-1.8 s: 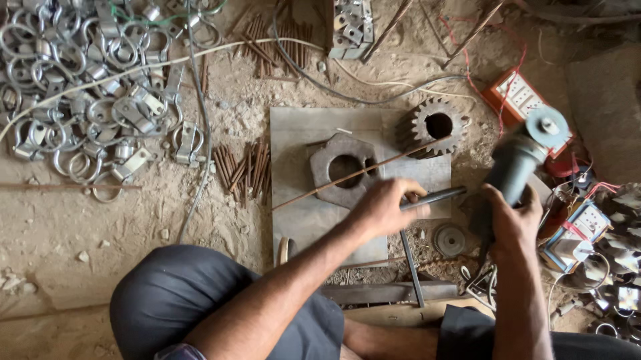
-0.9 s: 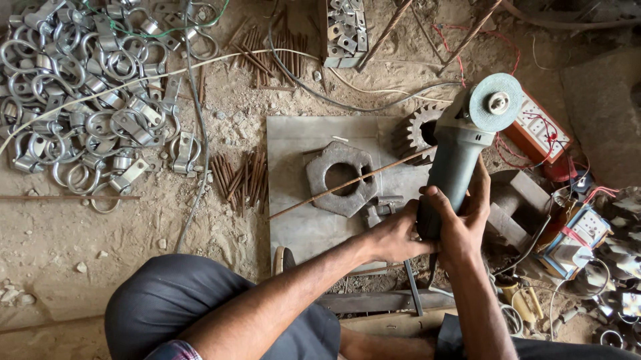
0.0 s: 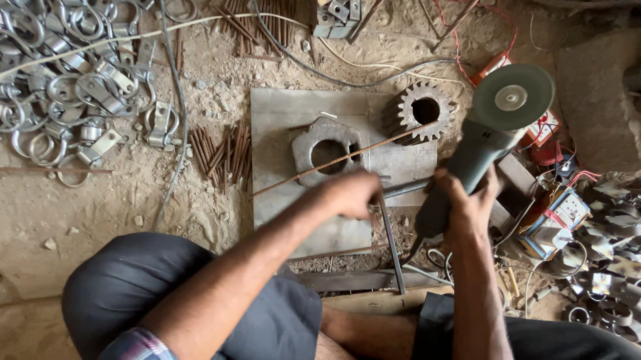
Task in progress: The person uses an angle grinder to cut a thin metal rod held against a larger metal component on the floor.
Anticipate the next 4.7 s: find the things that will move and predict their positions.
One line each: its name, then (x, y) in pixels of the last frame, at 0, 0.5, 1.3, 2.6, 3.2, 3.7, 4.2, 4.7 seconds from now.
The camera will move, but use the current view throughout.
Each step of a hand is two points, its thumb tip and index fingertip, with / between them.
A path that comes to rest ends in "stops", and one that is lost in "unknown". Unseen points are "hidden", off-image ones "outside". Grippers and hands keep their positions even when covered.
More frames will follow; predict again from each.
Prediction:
angle grinder: (475, 155) (482, 159) (438, 173) (435, 170) (437, 171) (435, 171) (436, 169) (438, 164)
thin rusty metal rod: (346, 158) (341, 155) (323, 157) (313, 162) (314, 162) (314, 162) stops
left hand: (375, 220)/(375, 197) (322, 157)/(314, 147) (317, 143)/(315, 151) (315, 144)/(317, 146) (313, 145)/(316, 147) (315, 144)/(317, 146) (314, 144)/(316, 146) (320, 136)/(318, 143)
right hand: (441, 175)/(457, 159) (452, 173)/(483, 153) (420, 193)/(441, 172) (422, 188)/(438, 162) (424, 193)/(444, 169) (423, 194)/(437, 167) (425, 193)/(439, 166) (420, 179)/(434, 173)

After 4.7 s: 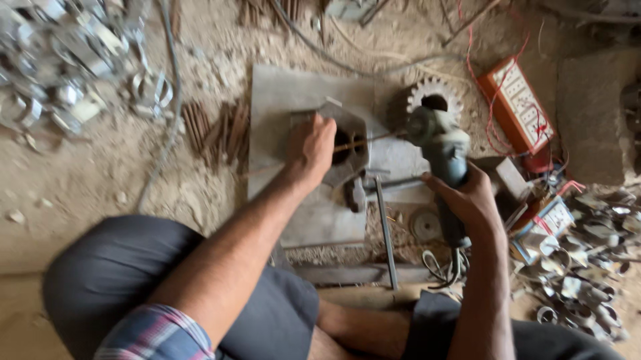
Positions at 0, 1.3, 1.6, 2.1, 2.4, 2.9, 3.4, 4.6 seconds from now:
angle grinder: (447, 165) (537, 185) (524, 191) (520, 188) (524, 186) (528, 187) (531, 182) (542, 190)
thin rusty metal rod: (329, 151) (344, 147) (334, 146) (343, 149) (341, 147) (334, 147) (340, 147) (341, 149)
left hand: (329, 125)/(325, 133) (330, 152)/(325, 147) (332, 135)/(327, 140) (329, 132)/(326, 139) stops
right hand: (429, 179)/(441, 174) (522, 175)/(513, 181) (520, 182)/(508, 181) (490, 183)/(509, 196) (494, 190)/(510, 199) (481, 196)/(508, 200) (480, 194)/(514, 197) (501, 195)/(551, 191)

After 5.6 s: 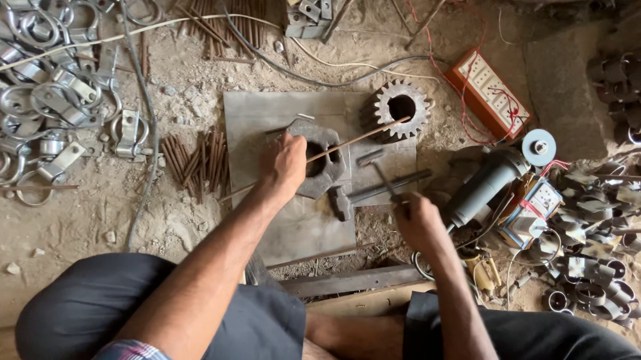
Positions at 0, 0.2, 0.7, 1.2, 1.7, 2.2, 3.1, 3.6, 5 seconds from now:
thin rusty metal rod: (314, 158) (316, 159) (329, 150) (329, 152) (328, 153) (322, 154) (321, 146) (331, 136) (343, 123)
T-shaped pipe-head bending tool: (397, 200) (428, 185) (493, 165) (460, 167) (475, 164) (448, 166) (442, 165) (425, 163) (424, 158)
left hand: (293, 158)/(296, 155) (297, 154)/(298, 154) (302, 157)/(299, 154) (308, 160)/(304, 156) (310, 158)/(304, 155) (305, 155)/(300, 154) (299, 144)/(300, 147) (300, 138)/(302, 143) (304, 132)/(305, 136)
right hand: (398, 209)/(396, 204) (427, 192)/(431, 174) (483, 178)/(495, 158) (458, 179)/(465, 155) (467, 172)/(479, 150) (447, 176)/(451, 157) (444, 175)/(447, 155) (428, 178)/(430, 156) (418, 173)/(432, 152)

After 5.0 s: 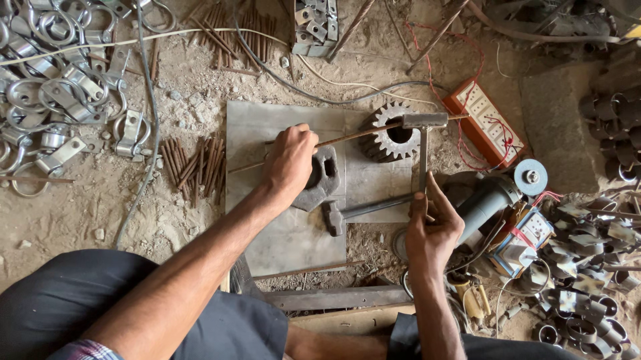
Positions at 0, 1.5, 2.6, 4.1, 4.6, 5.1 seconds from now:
thin rusty metal rod: (346, 138) (338, 154) (365, 201) (381, 137) (371, 131) (366, 132)
T-shaped pipe-head bending tool: (423, 178) (436, 180) (456, 184) (490, 180) (435, 179) (411, 164)
left hand: (307, 144)/(308, 149) (328, 165)/(324, 157) (356, 226)/(351, 221) (367, 149)/(367, 139) (356, 152)/(357, 142) (356, 153)/(347, 141)
right hand: (417, 192)/(432, 173) (438, 193)/(427, 190) (465, 186)/(439, 195) (475, 187)/(468, 186) (439, 188)/(420, 194) (409, 178)/(396, 181)

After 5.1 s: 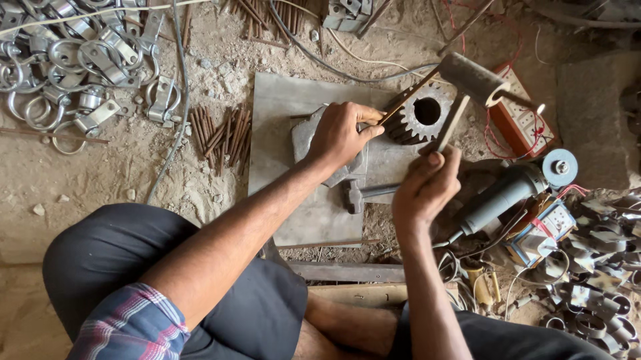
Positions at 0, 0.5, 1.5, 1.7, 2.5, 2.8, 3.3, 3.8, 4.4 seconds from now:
thin rusty metal rod: (396, 108) (430, 116) (440, 138) (432, 135) (333, 123) (333, 114) (326, 125) stops
T-shaped pipe-head bending tool: (443, 140) (495, 142) (516, 159) (516, 160) (417, 160) (419, 163) (413, 159) (408, 166) (406, 163)
left hand: (383, 129)/(375, 117) (411, 136)/(407, 127) (416, 169)/(413, 170) (404, 162)/(404, 161) (320, 133)/(314, 131) (328, 120)/(321, 118) (321, 132)/(317, 129) (317, 132)/(312, 129) (317, 127)/(312, 127)
right hand: (440, 153)/(424, 158) (494, 159)/(461, 156) (520, 168)/(491, 180) (518, 168)/(489, 176) (416, 161)/(412, 180) (418, 163)/(412, 178) (415, 159)/(400, 174) (410, 165)/(392, 160) (404, 169)/(400, 181)

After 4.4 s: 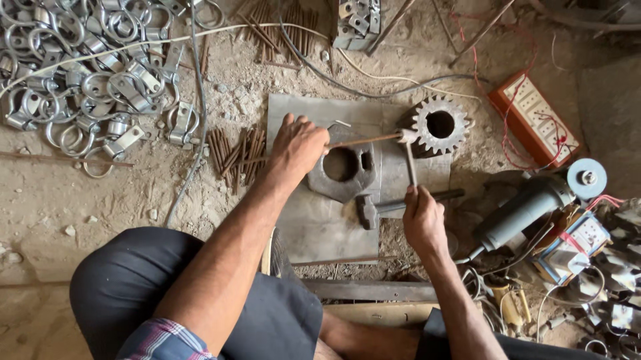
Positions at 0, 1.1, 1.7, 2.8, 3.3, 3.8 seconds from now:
thin rusty metal rod: (329, 147) (353, 156) (350, 154) (353, 139) (368, 146) (361, 148)
T-shaped pipe-head bending tool: (414, 183) (460, 176) (438, 178) (496, 185) (489, 180) (465, 175)
left hand: (324, 148)/(319, 149) (344, 161)/(340, 161) (343, 161)/(336, 158) (350, 149)/(344, 153) (358, 158)/(353, 162) (355, 156)/(352, 156)
right hand: (413, 189)/(408, 201) (452, 179)/(449, 182) (437, 188)/(431, 191) (493, 188)/(486, 184) (489, 184)/(483, 182) (463, 182)/(456, 176)

